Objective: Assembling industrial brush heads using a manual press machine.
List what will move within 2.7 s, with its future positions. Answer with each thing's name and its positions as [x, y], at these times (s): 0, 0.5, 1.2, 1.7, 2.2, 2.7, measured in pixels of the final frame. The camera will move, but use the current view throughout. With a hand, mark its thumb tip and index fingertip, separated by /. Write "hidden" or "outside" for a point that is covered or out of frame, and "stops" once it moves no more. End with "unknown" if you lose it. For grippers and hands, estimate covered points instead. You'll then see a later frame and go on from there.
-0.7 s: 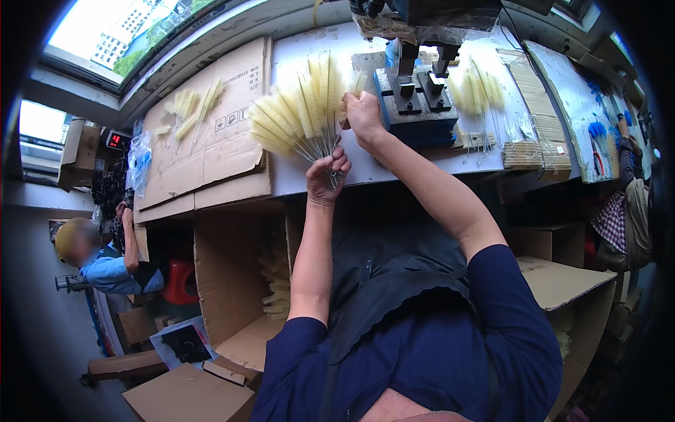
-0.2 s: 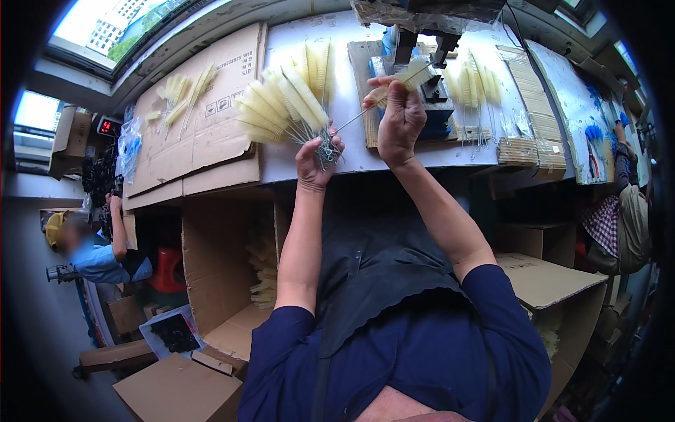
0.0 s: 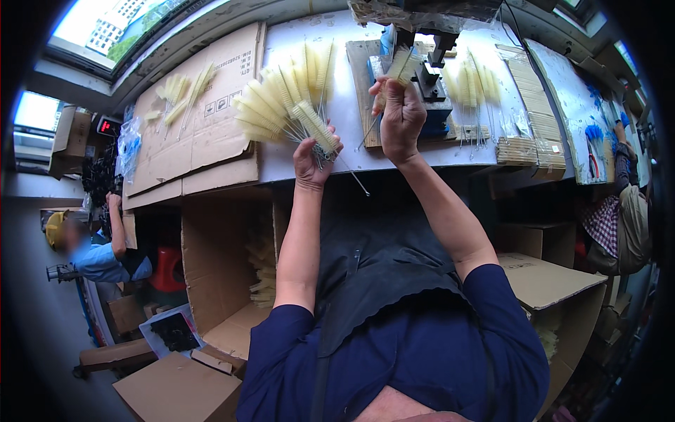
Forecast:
yellow wire-handled brush: [391, 84] [403, 119] [401, 91] [399, 111] [436, 114] [445, 112]
yellow wire-handled brush: [320, 134] [306, 162] hidden hidden hidden hidden
right hand: [395, 84]/[378, 84] [405, 99]/[396, 113] [417, 74]/[394, 90] [395, 91]/[390, 105] [437, 93]/[431, 109] [439, 85]/[434, 96]

